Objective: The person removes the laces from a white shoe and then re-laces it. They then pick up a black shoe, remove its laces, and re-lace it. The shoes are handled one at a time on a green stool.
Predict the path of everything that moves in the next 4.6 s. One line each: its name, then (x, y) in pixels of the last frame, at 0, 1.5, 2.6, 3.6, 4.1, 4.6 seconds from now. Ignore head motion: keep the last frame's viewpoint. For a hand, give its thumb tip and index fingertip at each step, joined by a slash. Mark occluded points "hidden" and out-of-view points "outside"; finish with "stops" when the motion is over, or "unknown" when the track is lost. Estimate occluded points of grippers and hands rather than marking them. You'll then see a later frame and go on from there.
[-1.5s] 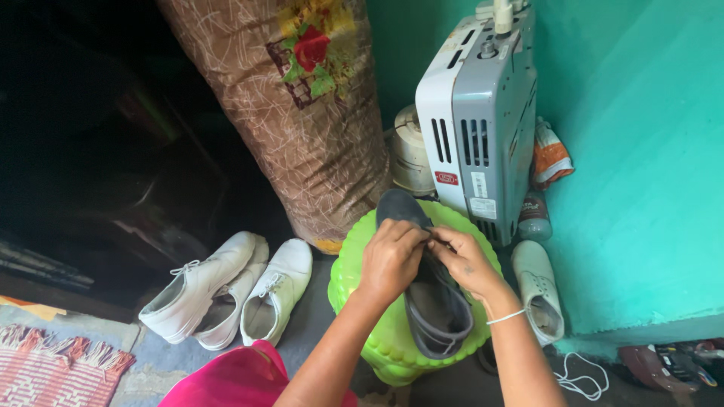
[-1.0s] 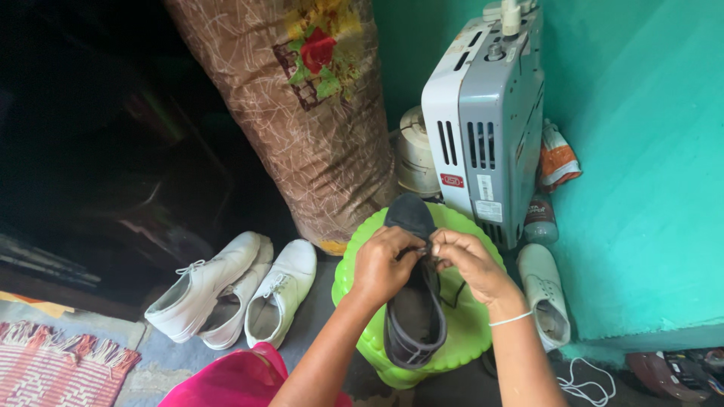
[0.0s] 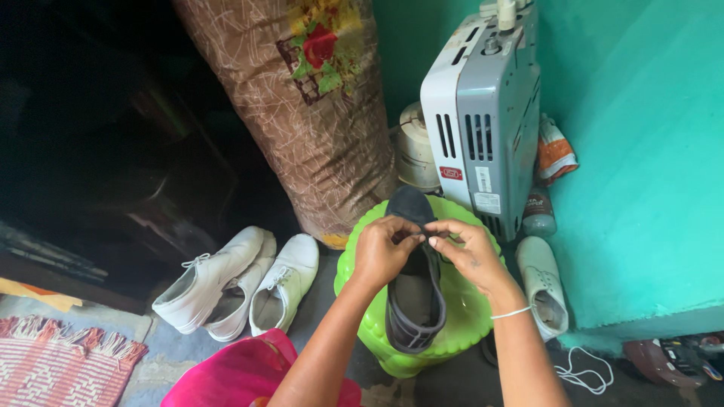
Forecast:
black shoelace: (424, 235) (414, 242) (420, 236) (414, 228) (405, 227) (418, 233)
left hand: (419, 239)/(413, 231) (396, 249)/(394, 245) (396, 220)/(408, 227) (414, 227)/(420, 224) (412, 231)/(416, 224) (410, 230)/(414, 233)
right hand: (432, 243)/(427, 231) (440, 253)/(438, 252) (467, 225)/(455, 225) (419, 230)/(420, 225) (419, 231)/(415, 224) (436, 224)/(432, 212)

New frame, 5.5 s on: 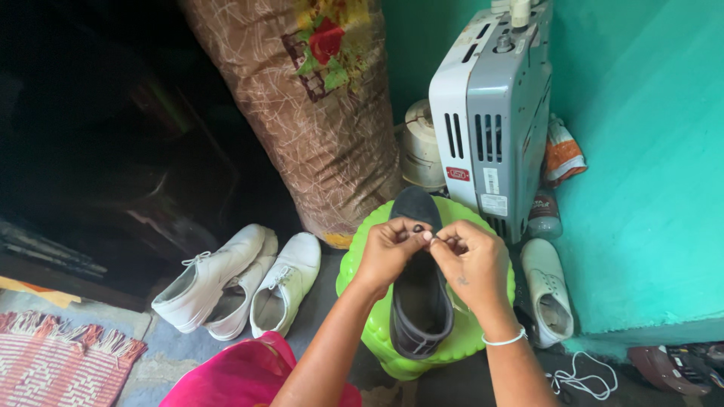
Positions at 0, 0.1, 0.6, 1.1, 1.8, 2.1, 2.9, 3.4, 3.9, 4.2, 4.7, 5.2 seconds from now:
left hand: (429, 236)/(429, 233) (424, 235)/(424, 232) (412, 244)/(412, 235) (421, 240)/(419, 236) (406, 251)/(393, 250) (407, 241)/(402, 241) (401, 226)/(400, 239) (402, 228)/(400, 237) (395, 239)/(380, 249) (386, 219)/(393, 231) (381, 226)/(383, 231) (375, 237)/(374, 245)
right hand: (433, 239)/(442, 241) (431, 243)/(438, 245) (433, 243)/(428, 221) (431, 234)/(419, 224) (466, 237)/(461, 234) (456, 232)/(455, 233) (459, 231)/(466, 238) (472, 219)/(471, 231) (470, 220)/(472, 229) (485, 217)/(478, 230) (482, 217)/(482, 226) (483, 217)/(485, 226)

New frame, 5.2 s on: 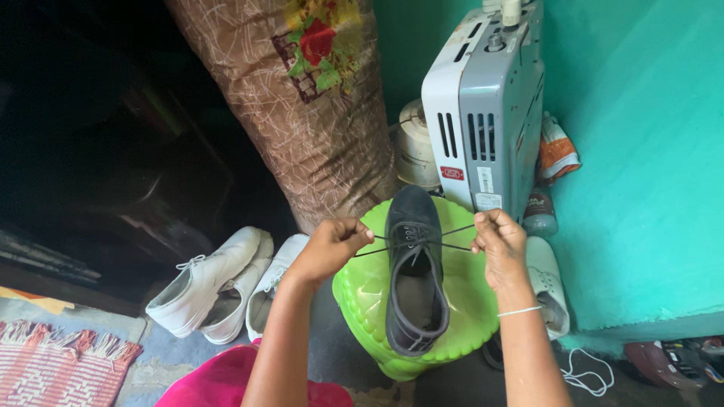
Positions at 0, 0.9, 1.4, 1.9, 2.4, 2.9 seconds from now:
left hand: (371, 237)/(370, 245) (354, 210)/(360, 214) (351, 210)/(357, 214) (348, 211)/(352, 217) (371, 216)/(375, 190) (386, 228)/(376, 244)
right hand: (478, 216)/(480, 225) (495, 220)/(500, 208) (496, 220)/(503, 208) (494, 220)/(501, 209) (494, 223)/(493, 218) (435, 247)/(429, 231)

